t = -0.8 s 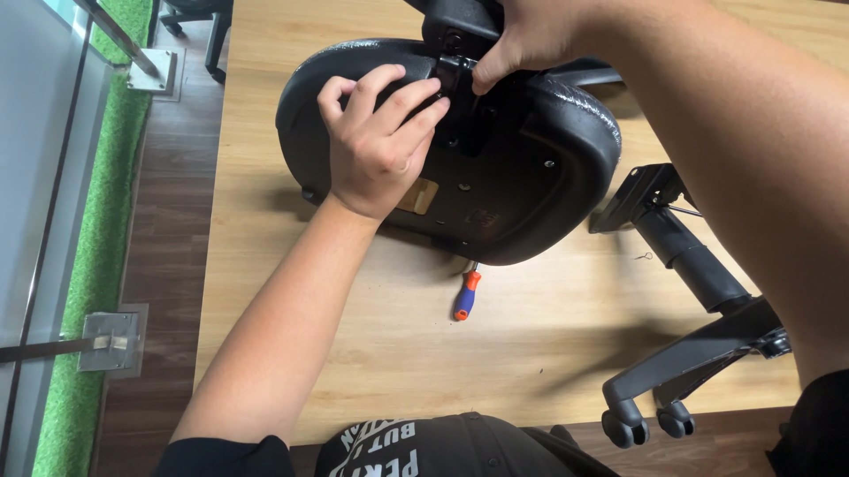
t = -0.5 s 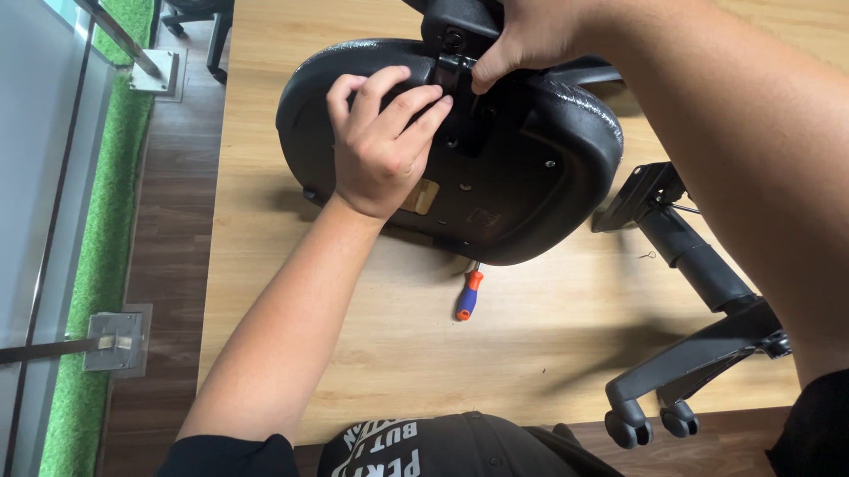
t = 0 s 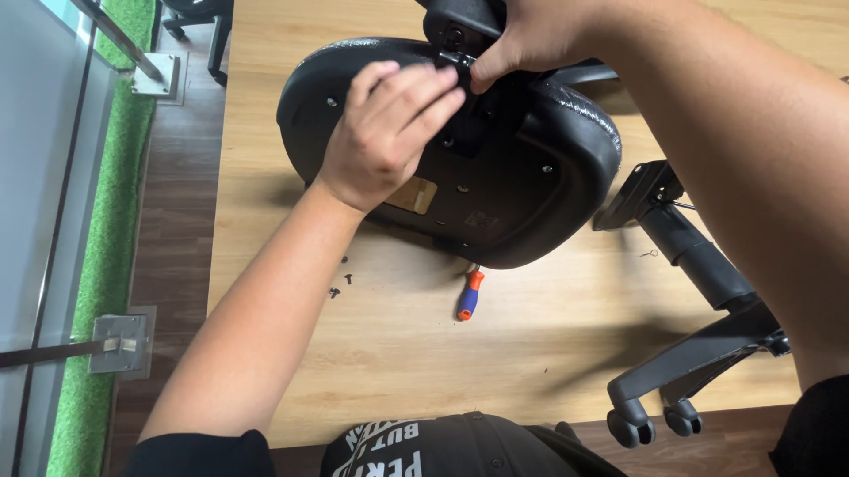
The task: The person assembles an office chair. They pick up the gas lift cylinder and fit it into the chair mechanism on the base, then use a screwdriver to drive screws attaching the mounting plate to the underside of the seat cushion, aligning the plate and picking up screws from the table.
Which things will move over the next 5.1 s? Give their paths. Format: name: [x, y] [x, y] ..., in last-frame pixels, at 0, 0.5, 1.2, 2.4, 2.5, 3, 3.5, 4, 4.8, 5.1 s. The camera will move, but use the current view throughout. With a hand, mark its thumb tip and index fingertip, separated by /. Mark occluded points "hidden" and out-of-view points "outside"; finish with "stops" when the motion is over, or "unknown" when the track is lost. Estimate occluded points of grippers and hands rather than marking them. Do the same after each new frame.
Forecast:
black armrest with metal bracket: [463, 17] [463, 24] [452, 18] [445, 7] [445, 8] [443, 11] [443, 16] [443, 19] stops
left hand: [435, 115]/[456, 103] [442, 112]/[430, 99] [435, 113]/[431, 100] [429, 100]/[435, 88] [429, 100]/[439, 89] [432, 104]/[427, 92] [420, 104]/[438, 92] [432, 114]/[421, 105] [432, 115]/[432, 86] [430, 110]/[438, 100]
right hand: [480, 92]/[493, 37] [476, 99]/[479, 29] [474, 94]/[477, 24] [474, 80]/[469, 8] [474, 80]/[469, 9] [476, 83]/[471, 13] [477, 84]/[472, 19] [475, 89]/[474, 21] [474, 91]/[470, 23] [478, 95]/[470, 29]

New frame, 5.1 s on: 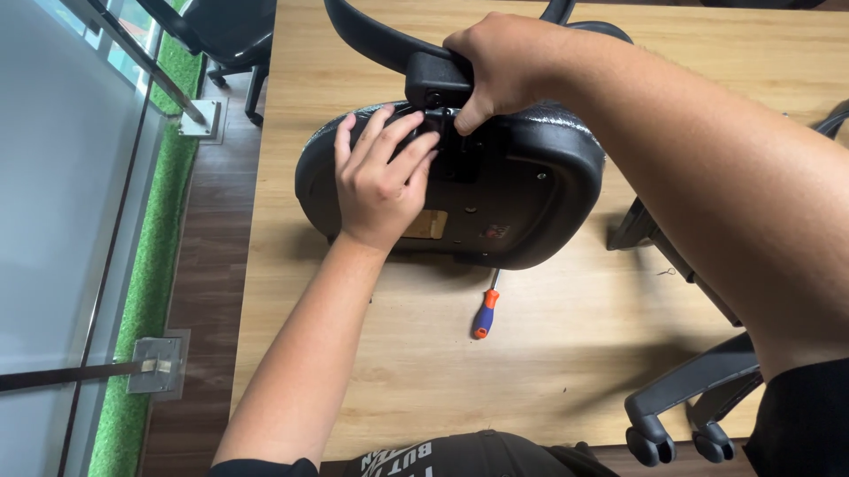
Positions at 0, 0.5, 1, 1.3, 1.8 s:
left hand: [427, 148]/[432, 140] [430, 150]/[424, 140] [435, 158]/[429, 123] [446, 159]/[421, 123] [425, 167]/[426, 146]

